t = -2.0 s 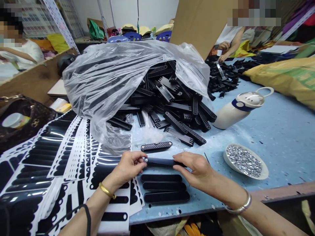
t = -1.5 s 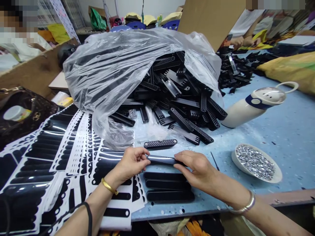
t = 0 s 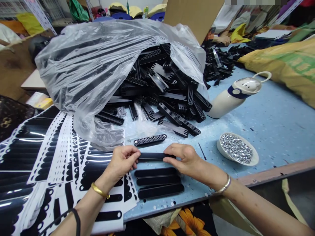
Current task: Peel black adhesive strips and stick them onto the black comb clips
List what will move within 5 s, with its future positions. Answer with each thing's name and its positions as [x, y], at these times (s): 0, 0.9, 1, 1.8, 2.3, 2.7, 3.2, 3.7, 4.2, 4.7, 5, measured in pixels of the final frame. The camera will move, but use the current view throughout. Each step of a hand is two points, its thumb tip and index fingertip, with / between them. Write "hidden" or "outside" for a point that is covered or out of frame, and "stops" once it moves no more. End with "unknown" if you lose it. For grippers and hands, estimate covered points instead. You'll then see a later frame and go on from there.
black adhesive strip: [108, 198] [108, 198] [108, 198] [108, 198] [108, 198] [108, 198] [108, 198] [108, 198] [108, 198] [105, 218] [107, 216]
white sheet of black adhesive strips: [104, 182] [104, 182] [104, 182] [104, 182] [104, 182] [104, 182] [104, 182] [104, 182] [106, 186] [103, 199] [101, 202]
left hand: [143, 154]/[141, 155] [144, 154]/[141, 156] [144, 154]/[140, 157] [144, 154]/[140, 157] [145, 154]/[140, 157] [146, 155]/[139, 160] [141, 153]/[137, 156] [60, 192]/[65, 190] [72, 221]/[73, 208] [78, 224]/[84, 218] [73, 234]/[80, 225]
right hand: [164, 156]/[163, 158] [166, 159]/[161, 158] [166, 159]/[161, 158] [169, 160]/[164, 154] [172, 153]/[172, 158] [170, 152]/[171, 161] [164, 152]/[166, 161] [158, 172]/[152, 171] [115, 231]/outside [105, 219]/[99, 220] [85, 230]/[87, 221]

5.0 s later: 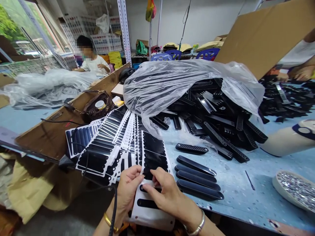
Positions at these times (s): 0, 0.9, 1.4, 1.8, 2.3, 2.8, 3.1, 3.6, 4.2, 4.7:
black comb clip: [192, 149] [192, 149] [192, 149] [192, 149] [192, 149] [192, 149] [192, 149] [192, 149] [194, 158] [196, 158]
black adhesive strip: [152, 189] [191, 182] [218, 178] [218, 177] [203, 171] [201, 167] [224, 163] [206, 164] [213, 162] [197, 159]
white sheet of black adhesive strips: [154, 174] [141, 165] [147, 162] stops
left hand: [149, 175]/[148, 175] [131, 160]/[127, 153] [185, 160]/[182, 157] [182, 157]/[181, 158] [198, 159]/[189, 163] [201, 157]/[191, 161] [188, 152]/[188, 152] [188, 162]/[189, 166] [180, 156]/[181, 157] [181, 157]/[182, 157]
right hand: [147, 183]/[147, 178] [256, 174]/[245, 168] [263, 194]/[252, 188] [252, 191]/[249, 186] [231, 178]/[223, 173] [222, 171]/[214, 170] [241, 170]/[234, 167] [221, 171]/[215, 172] [229, 167]/[222, 163] [216, 161]/[210, 157]

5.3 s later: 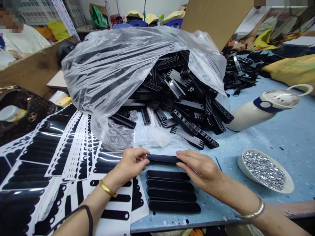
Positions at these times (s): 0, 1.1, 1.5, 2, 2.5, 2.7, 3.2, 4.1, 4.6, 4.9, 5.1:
black comb clip: [163, 159] [163, 160] [164, 160] [164, 160] [164, 161] [165, 161] [165, 161] [164, 160] [169, 164] [168, 163] [171, 166]
black adhesive strip: [163, 159] [163, 159] [163, 159] [164, 159] [164, 160] [165, 160] [165, 160] [164, 160] [170, 164] [169, 165] hidden
left hand: [149, 162]/[151, 156] [151, 162]/[150, 156] [152, 153]/[150, 157] [154, 155]/[150, 159] [154, 156]/[150, 159] [155, 156]/[150, 160] [155, 156]/[150, 160] [153, 157]/[149, 160] [171, 162]/[161, 161] [156, 168]/[155, 155] [160, 209]/[159, 161]
right hand: [180, 163]/[172, 157] [177, 160]/[175, 165] [177, 160]/[174, 164] [176, 159]/[174, 161] [176, 160]/[172, 160] [178, 162]/[172, 160] [178, 163]/[172, 161] [183, 157]/[184, 165] [179, 158]/[182, 168] [188, 160]/[187, 169] [183, 173]/[182, 165]

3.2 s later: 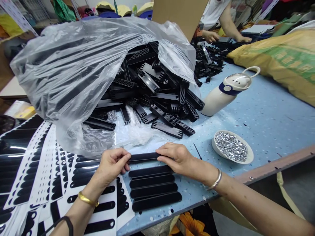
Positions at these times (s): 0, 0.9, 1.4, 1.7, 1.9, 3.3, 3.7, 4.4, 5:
black comb clip: [150, 171] [150, 171] [150, 171] [150, 171] [150, 171] [152, 172] [157, 171] [146, 152] [146, 152]
black comb clip: [152, 181] [152, 181] [152, 181] [152, 181] [152, 181] [155, 186] [162, 181] [160, 155] [154, 161]
black comb clip: [154, 191] [154, 191] [154, 191] [154, 191] [154, 191] [156, 196] [166, 189] [160, 166] [155, 168]
black comb clip: [157, 201] [157, 201] [157, 201] [157, 201] [157, 201] [154, 198] [164, 189] [156, 182] [156, 182]
black comb clip: [145, 157] [146, 156] [152, 157] [150, 156] [153, 159] [151, 164] [155, 165] [142, 140] [142, 140]
black adhesive strip: [145, 157] [146, 156] [152, 159] [151, 160] hidden hidden hidden hidden hidden
left hand: [134, 155]/[131, 160] [133, 156]/[130, 160] [152, 157]/[143, 158] [136, 167]/[136, 153] [144, 207]/[140, 159] [133, 208]/[136, 160] [144, 188]/[139, 170] [139, 165]/[130, 169] [140, 167]/[142, 155]
right hand: [158, 156]/[153, 155] [163, 150]/[165, 157] [160, 151]/[164, 160] [168, 151]/[168, 160] [164, 165]/[163, 158] [172, 208]/[166, 166] [173, 164]/[176, 171] [167, 147]/[174, 159] [168, 162]/[164, 148]

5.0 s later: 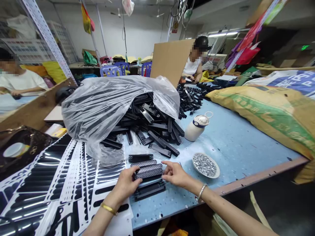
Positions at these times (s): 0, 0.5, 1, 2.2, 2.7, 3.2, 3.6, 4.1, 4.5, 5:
black comb clip: [149, 169] [145, 176] [145, 176] [145, 176] [145, 176] [145, 176] [144, 175] [146, 175] [146, 175] [145, 177]
black comb clip: [149, 174] [146, 181] [146, 181] [146, 181] [146, 181] [146, 181] [145, 180] [146, 180] [147, 180] [146, 183]
black comb clip: [150, 191] [150, 191] [150, 191] [149, 191] [149, 197] [148, 186] stops
black comb clip: [141, 157] [141, 156] [142, 159] [142, 165] stops
left hand: [139, 178]/[140, 169] [128, 159]/[131, 153] [129, 161]/[134, 159] [134, 201]/[138, 200] [136, 206]/[137, 196] [130, 193]/[131, 183] [127, 182]/[132, 170] [128, 195]/[132, 167] [130, 191]/[133, 165] [134, 168]/[131, 157]
right hand: [160, 175]/[157, 165] [159, 162]/[158, 162] [157, 161]/[154, 160] [162, 194]/[159, 189] [163, 194]/[161, 188] [166, 180]/[161, 174] [162, 173]/[156, 169] [162, 165]/[157, 159] [159, 164]/[153, 159] [156, 161]/[151, 160]

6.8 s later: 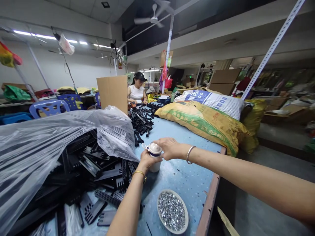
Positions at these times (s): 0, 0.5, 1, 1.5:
right hand: [160, 155]/[155, 148] [158, 146]/[153, 138] [161, 154]/[155, 144] [153, 154]/[153, 146]

